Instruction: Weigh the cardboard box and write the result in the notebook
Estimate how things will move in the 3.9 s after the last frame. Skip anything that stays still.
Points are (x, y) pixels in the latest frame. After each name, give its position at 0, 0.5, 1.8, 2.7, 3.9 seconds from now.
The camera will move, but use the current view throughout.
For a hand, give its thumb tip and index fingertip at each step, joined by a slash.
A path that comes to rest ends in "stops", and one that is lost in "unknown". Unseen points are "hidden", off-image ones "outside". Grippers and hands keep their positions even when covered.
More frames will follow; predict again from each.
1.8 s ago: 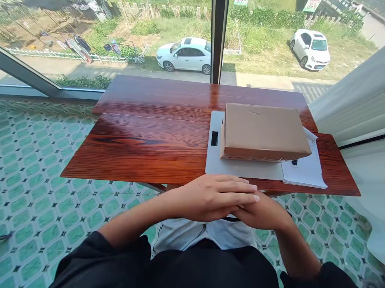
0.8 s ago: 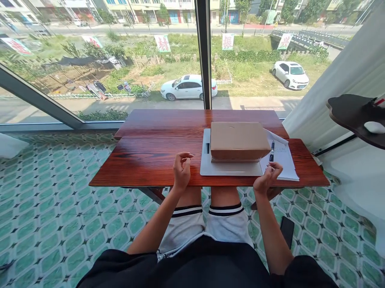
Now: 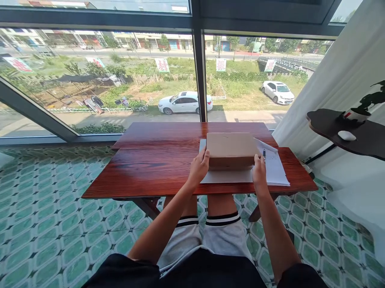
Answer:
brown cardboard box: (232, 150) (232, 149) (171, 144) (167, 152) (167, 151)
right hand: (257, 155)/(253, 151) (258, 156)/(255, 152) (196, 149)/(200, 146) (189, 154)/(194, 151) (199, 152)/(200, 148)

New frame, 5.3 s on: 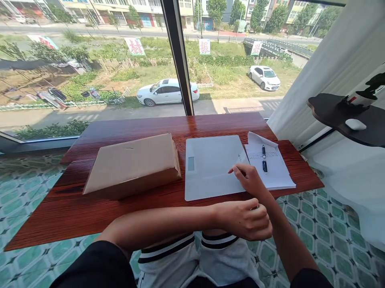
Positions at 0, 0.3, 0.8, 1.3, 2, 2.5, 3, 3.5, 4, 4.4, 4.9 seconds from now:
black marker pen: (264, 158) (264, 158) (264, 158) (264, 158) (263, 149) (272, 151) (282, 154) stops
left hand: (263, 227)/(267, 223) (276, 227)/(277, 224) (276, 212)/(281, 207) (276, 212)/(279, 202) stops
right hand: (233, 167)/(228, 174) (243, 167)/(238, 174) (266, 157)/(267, 159) (270, 151)/(264, 151) (271, 151)/(263, 144) unknown

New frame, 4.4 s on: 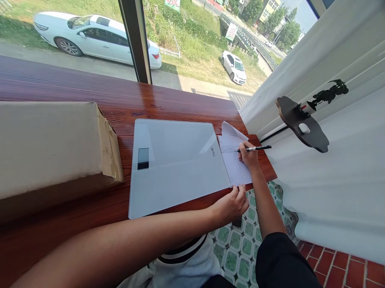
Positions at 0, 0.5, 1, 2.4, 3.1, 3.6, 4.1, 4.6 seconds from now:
black marker pen: (254, 149) (254, 148) (255, 148) (240, 148) (240, 149) (241, 152) (243, 154) (243, 154)
left hand: (243, 205)/(244, 195) (243, 205)/(244, 195) (242, 205)/(244, 195) (235, 207)/(243, 200) (151, 215)/(160, 214) unknown
right hand: (240, 144)/(241, 151) (240, 144)/(240, 152) (241, 144)/(242, 151) (235, 145)/(232, 141) (245, 142)/(238, 143) (247, 143)/(242, 148) (210, 148)/(206, 141) (101, 162)/(122, 127)

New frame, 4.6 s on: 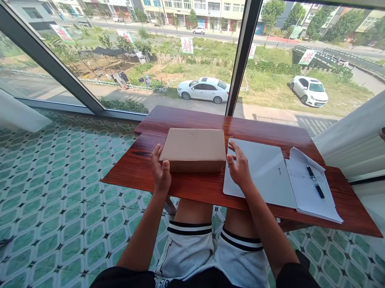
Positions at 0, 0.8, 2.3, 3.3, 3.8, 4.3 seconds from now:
brown cardboard box: (194, 149) (193, 149) (254, 144) (272, 157) (273, 157) (277, 160)
left hand: (165, 162)/(159, 145) (173, 159)/(166, 150) (233, 156)/(217, 136) (252, 164)/(240, 147) (252, 166)/(241, 149) (224, 166)/(229, 151)
right hand: (226, 154)/(228, 140) (211, 164)/(222, 142) (277, 166)/(288, 142) (295, 175)/(304, 155) (294, 176)/(303, 156) (336, 187)/(331, 171)

